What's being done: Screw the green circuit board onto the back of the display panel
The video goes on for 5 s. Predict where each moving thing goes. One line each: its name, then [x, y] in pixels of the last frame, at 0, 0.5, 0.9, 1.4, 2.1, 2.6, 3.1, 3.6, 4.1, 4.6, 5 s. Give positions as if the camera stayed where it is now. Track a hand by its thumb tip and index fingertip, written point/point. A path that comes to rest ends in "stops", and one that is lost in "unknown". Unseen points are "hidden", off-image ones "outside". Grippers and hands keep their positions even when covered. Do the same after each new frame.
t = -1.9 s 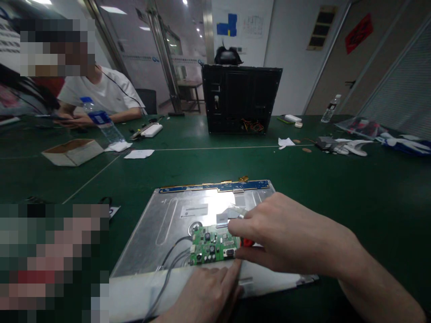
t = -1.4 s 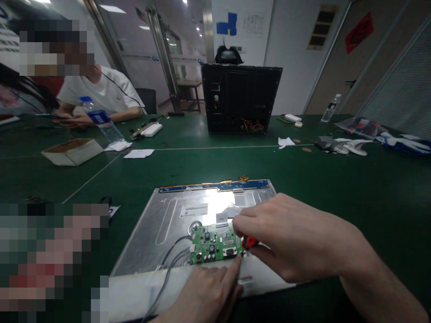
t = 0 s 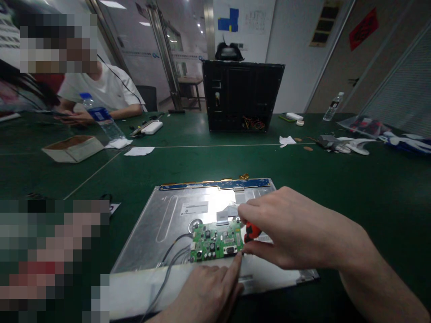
right hand: [201, 245]/[208, 238] [199, 236]/[202, 242] [198, 237]/[205, 240] [202, 239]/[201, 238] [203, 236]/[203, 238] [208, 243]/[207, 243] [203, 245]/[204, 241] [199, 235]/[201, 234] [200, 237]/[202, 235] [209, 241]/[207, 239] [198, 238]/[199, 234]

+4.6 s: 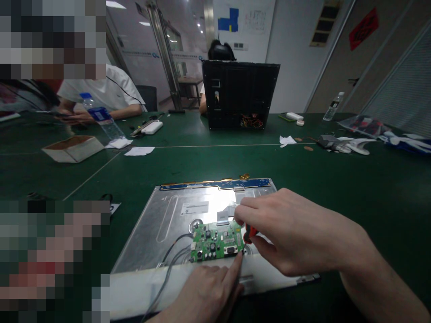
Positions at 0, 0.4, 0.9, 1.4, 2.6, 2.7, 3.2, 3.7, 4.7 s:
right hand: [210, 242]/[207, 240] [198, 238]/[199, 234] [207, 244]/[206, 242] [200, 240]/[203, 236] [205, 243]/[205, 239] [206, 238]/[203, 238] [206, 241]/[203, 236] [202, 240]/[204, 236] [204, 239]/[198, 230]

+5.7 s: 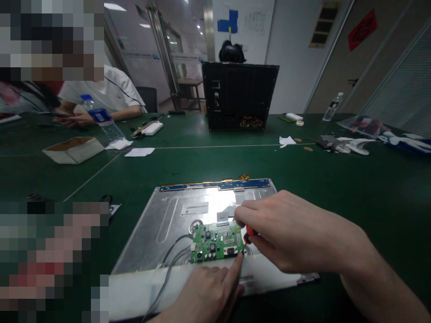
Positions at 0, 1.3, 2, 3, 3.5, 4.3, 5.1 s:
right hand: [206, 237]/[206, 239] [202, 235]/[202, 235] [199, 236]/[197, 228] [206, 242]/[198, 235] [203, 242]/[199, 236] [202, 240]/[201, 238] [196, 239]/[201, 235]

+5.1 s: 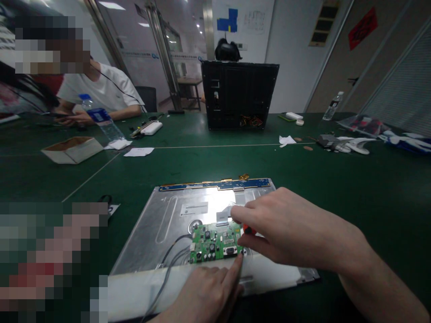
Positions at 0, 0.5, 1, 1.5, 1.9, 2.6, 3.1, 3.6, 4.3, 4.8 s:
right hand: [196, 239]/[201, 235] [202, 237]/[201, 237] [204, 240]/[201, 238] [205, 242]/[201, 239] [198, 238]/[200, 234] [195, 241]/[200, 235] [201, 236]/[198, 234] [204, 244]/[198, 239] [201, 239]/[198, 238] [205, 246]/[199, 239]

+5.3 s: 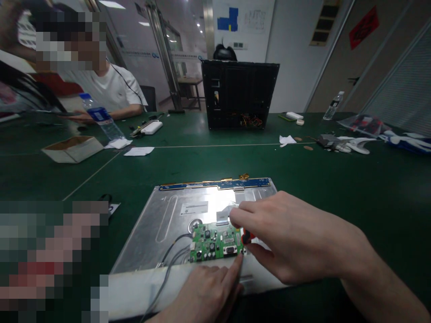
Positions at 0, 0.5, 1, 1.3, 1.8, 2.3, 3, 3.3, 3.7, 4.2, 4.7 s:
right hand: [204, 248]/[197, 239] [198, 239]/[199, 236] [200, 237]/[199, 237] [201, 242]/[201, 239] [202, 238]/[201, 238] [197, 238]/[202, 237] [201, 238]/[199, 237] [204, 244]/[201, 241] [193, 242]/[202, 238] [200, 246]/[198, 237] [204, 243]/[199, 238]

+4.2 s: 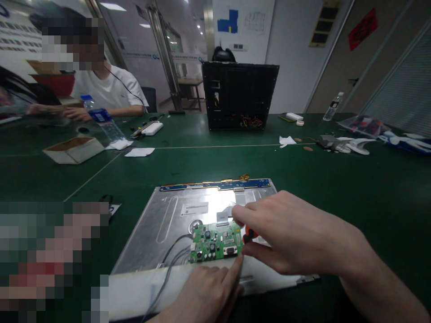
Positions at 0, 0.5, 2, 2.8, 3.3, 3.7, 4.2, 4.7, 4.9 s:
left hand: [188, 287]/[197, 267] [188, 287]/[197, 265] [187, 287]/[196, 264] [188, 288]/[197, 273] [188, 286]/[194, 278] [188, 286]/[198, 267] stops
right hand: [200, 245]/[199, 237] [204, 242]/[199, 237] [195, 239]/[197, 227] [186, 251]/[196, 238] [189, 261]/[195, 241] [203, 250]/[198, 243] [199, 243]/[198, 239] [200, 250]/[198, 242] [190, 245]/[200, 240]

